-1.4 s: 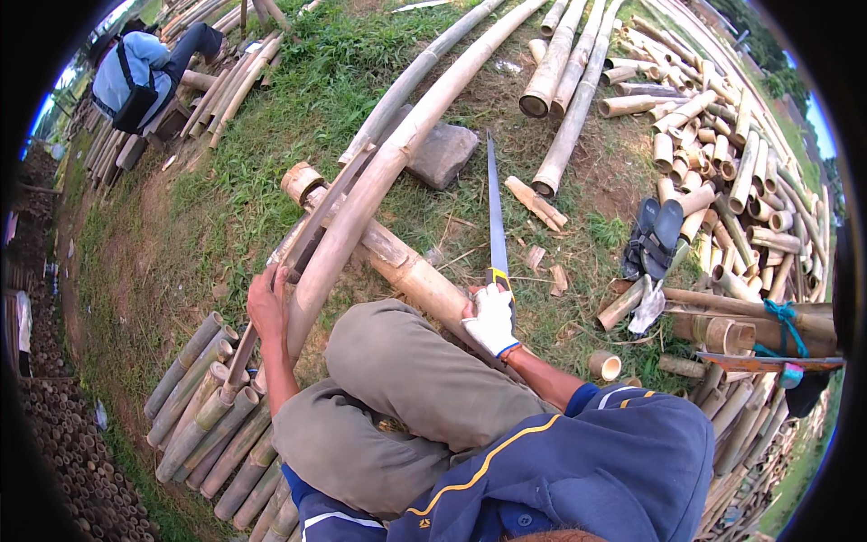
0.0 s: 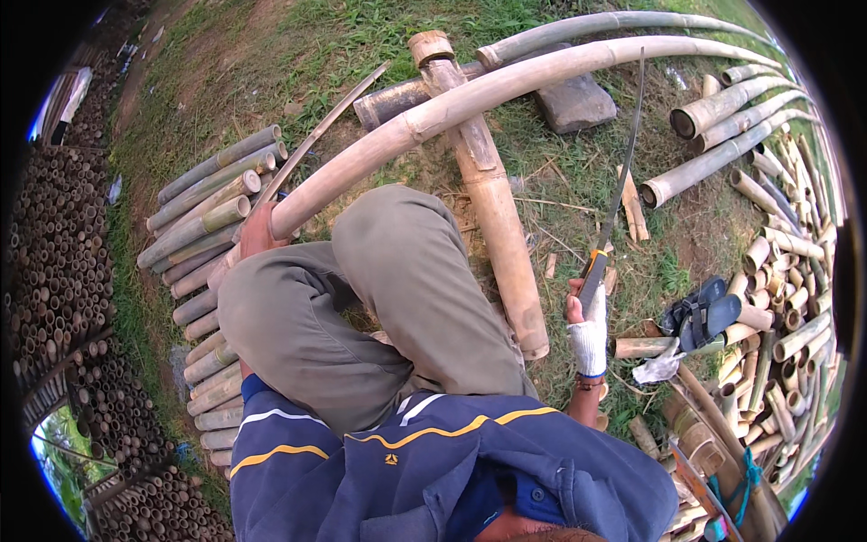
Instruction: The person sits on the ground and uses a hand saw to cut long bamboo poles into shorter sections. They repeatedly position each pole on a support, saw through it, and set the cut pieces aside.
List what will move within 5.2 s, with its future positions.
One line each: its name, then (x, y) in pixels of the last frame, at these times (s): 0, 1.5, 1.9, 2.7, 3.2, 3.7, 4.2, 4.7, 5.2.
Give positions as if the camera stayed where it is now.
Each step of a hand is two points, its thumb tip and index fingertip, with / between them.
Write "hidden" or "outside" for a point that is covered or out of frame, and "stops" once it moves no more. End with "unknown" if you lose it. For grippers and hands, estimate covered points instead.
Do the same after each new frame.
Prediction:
hand saw with black and yellow handle: (619, 190) (457, 141) (473, 167) (448, 104) (462, 157) (493, 210) (496, 217) (458, 149) (437, 90)
long pale bamboo pole: (494, 88) (517, 79) (511, 81) (512, 85) (515, 78) (520, 80) (515, 78) (518, 76) (525, 80)
left hand: (286, 239)/(271, 202) (432, 141)/(417, 99) (425, 145)/(408, 122) (442, 139)/(424, 115) (425, 144)/(406, 119) (421, 148)/(405, 122) (418, 147)/(401, 120) (421, 144)/(404, 117) (432, 142)/(413, 118)
right hand: (568, 293)/(572, 278) (491, 232)/(498, 191) (514, 254)/(516, 230) (492, 188)/(494, 162) (503, 255)/(511, 222) (529, 315)/(538, 278) (532, 322)/(543, 282) (497, 246)/(504, 201) (466, 161)/(470, 122)

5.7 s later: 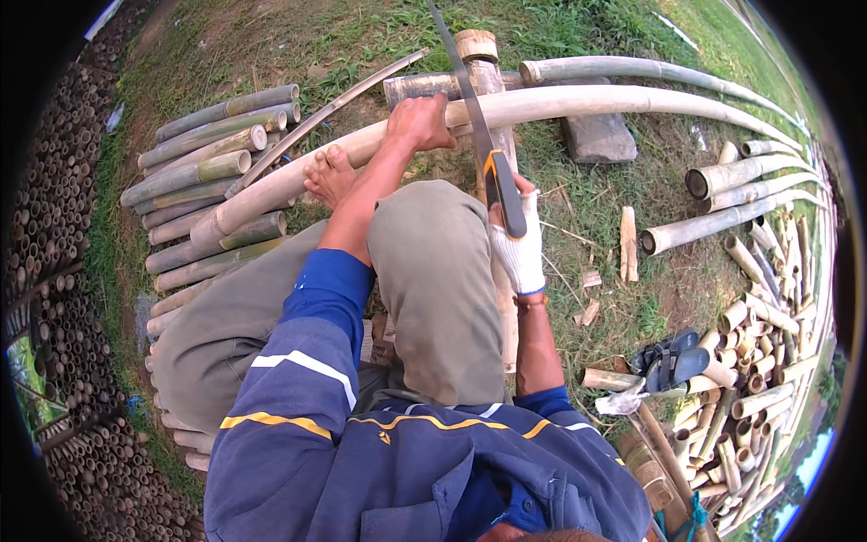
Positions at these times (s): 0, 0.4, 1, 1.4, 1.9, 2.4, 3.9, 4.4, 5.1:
hand saw with black and yellow handle: (477, 119) (492, 218) (497, 228) (472, 106) (480, 104) (484, 187) (476, 106) (481, 136) (473, 117)
long pale bamboo pole: (555, 102) (548, 100) (549, 102) (551, 99) (563, 103) (539, 101) (577, 101) (575, 102) (558, 102)
right hand: (498, 220)/(510, 185) (510, 341)/(523, 307) (508, 342)/(525, 304) (485, 192)/(499, 152) (493, 203)/(508, 165) (510, 283)/(523, 251) (477, 190)/(493, 156) (494, 233)/(508, 199) (494, 217)/(507, 184)

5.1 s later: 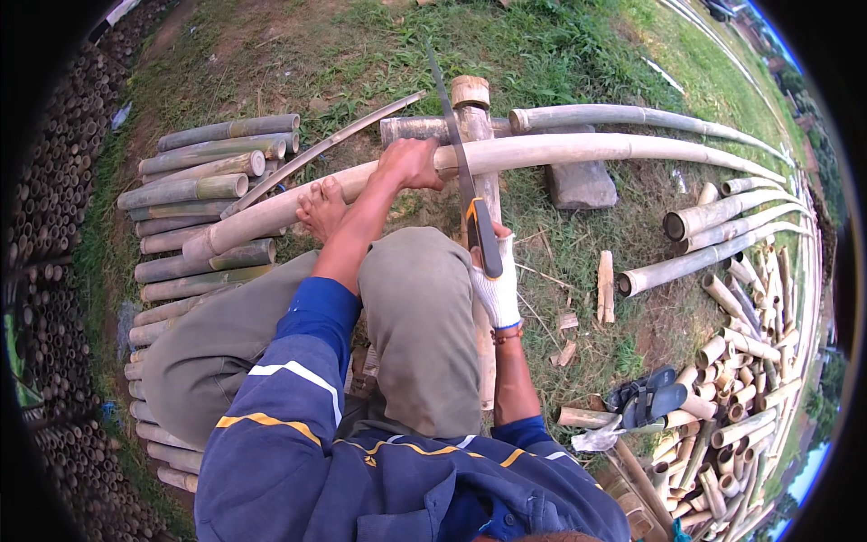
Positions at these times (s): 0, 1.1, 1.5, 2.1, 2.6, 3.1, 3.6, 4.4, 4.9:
hand saw with black and yellow handle: (461, 163) (475, 278) (458, 139) (461, 145) (469, 233) (470, 290) (459, 210) (476, 282) (458, 204)
right hand: (475, 259)/(489, 228) (486, 378)/(500, 349) (466, 220)/(480, 191) (468, 224)/(482, 194) (476, 313)/(491, 279) (478, 389)/(496, 354) (461, 304)/(477, 269) (486, 381)/(500, 349) (471, 301)/(485, 270)

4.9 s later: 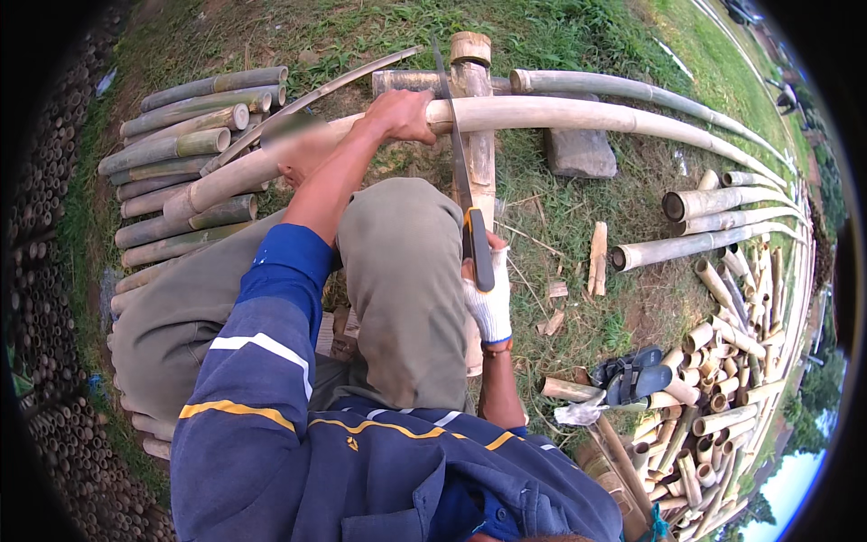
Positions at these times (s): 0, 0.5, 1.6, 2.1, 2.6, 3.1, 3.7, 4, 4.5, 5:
hand saw with black and yellow handle: (459, 163) (467, 104) (462, 158) (468, 247) (454, 147) (462, 114) (462, 122) (465, 216) (446, 139) (430, 167)
long pale bamboo pole: (542, 112) (560, 116) (544, 119) (540, 115) (540, 110) (547, 115) (548, 116) (536, 114) (540, 118) (599, 123)
left hand: (432, 137)/(425, 106) (440, 138)/(435, 108) (435, 147)/(430, 116) (430, 141)/(430, 110) (426, 138)/(425, 106) (434, 141)/(434, 106) (432, 143)/(432, 108) (428, 142)/(429, 108) (412, 150)/(418, 110) (467, 144)/(459, 93)
right hand: (464, 265)/(482, 234) (460, 175)/(479, 149) (470, 266)/(489, 234) (468, 356)/(487, 320) (449, 234)/(470, 200) (453, 188)/(475, 160) (452, 196)/(473, 165) (468, 337)/(485, 301) (428, 223)/(454, 191) (417, 265)/(426, 231)

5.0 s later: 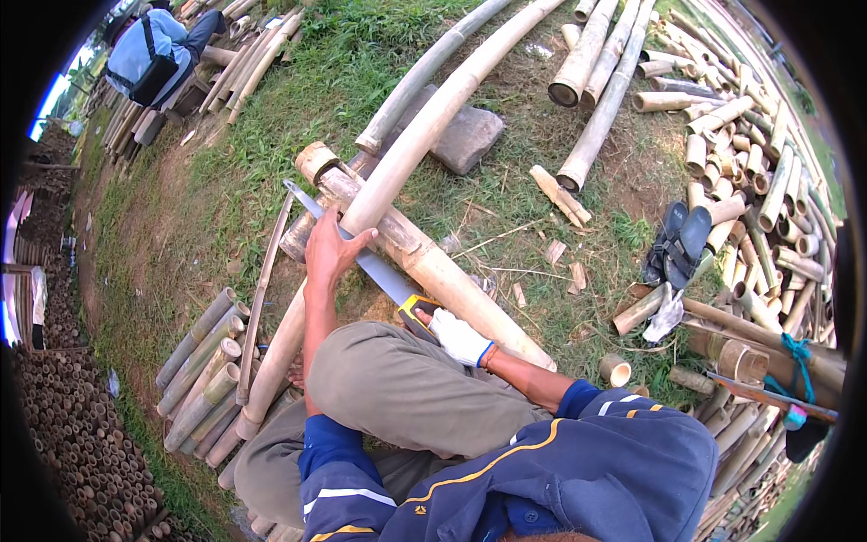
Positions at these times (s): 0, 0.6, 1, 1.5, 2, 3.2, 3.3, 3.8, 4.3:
hand saw with black and yellow handle: (377, 268) (353, 244) (366, 245) (381, 262) (372, 261) (378, 276) (384, 278) (379, 287) (358, 294)
long pale bamboo pole: (440, 108) (484, 118) (502, 127) stops
short pale bamboo section: (282, 346) (282, 346) (282, 346) (280, 355) (276, 348) (368, 204) (362, 212) (361, 201) (377, 198)
left hand: (375, 235)/(336, 206) (439, 235)/(406, 200) (455, 249)/(433, 214) (340, 295)/(315, 257) (304, 321)/(279, 291) (375, 226)/(366, 178) (384, 216)/(377, 171) (389, 202)/(383, 167) (239, 240)/(229, 230)
right hand: (436, 339)/(419, 312) (434, 335)/(429, 321) (433, 328)/(434, 317) (438, 328)/(430, 320) (436, 334)/(426, 322) stops

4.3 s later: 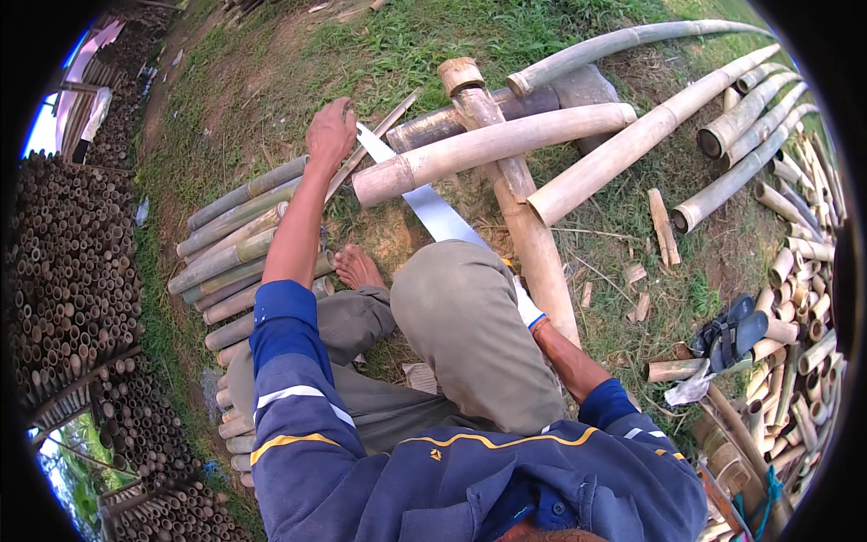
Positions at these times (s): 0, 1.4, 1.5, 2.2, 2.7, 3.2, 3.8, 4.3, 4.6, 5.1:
short pale bamboo section: (494, 142) (494, 142) (494, 142) (494, 142) (495, 150) (499, 143) (517, 124) (532, 132) (532, 138) (524, 131)
thin bamboo measuring stick: (355, 157) (470, 29) (527, 104) (556, 123) (521, 125) (520, 113) (535, 103) (555, 111) (554, 117) (547, 110)
left hand: (351, 110)/(345, 97) (436, 24)/outside (459, 112)/(468, 46) (470, 168)/(469, 133) (422, 171)/(421, 143) (414, 175)/(413, 156) (423, 148)/(420, 128) (459, 152)/(452, 132) (454, 155)/(450, 137) (443, 155)/(442, 135)
right hand: (482, 298)/(486, 279) (433, 146)/(458, 111) (466, 140)/(481, 109) (506, 129)/(499, 135) (486, 175)/(493, 173) (470, 137)/(457, 146) (477, 116)/(465, 117) (493, 113)/(480, 119) (484, 131)/(475, 136) (465, 149)/(458, 151)

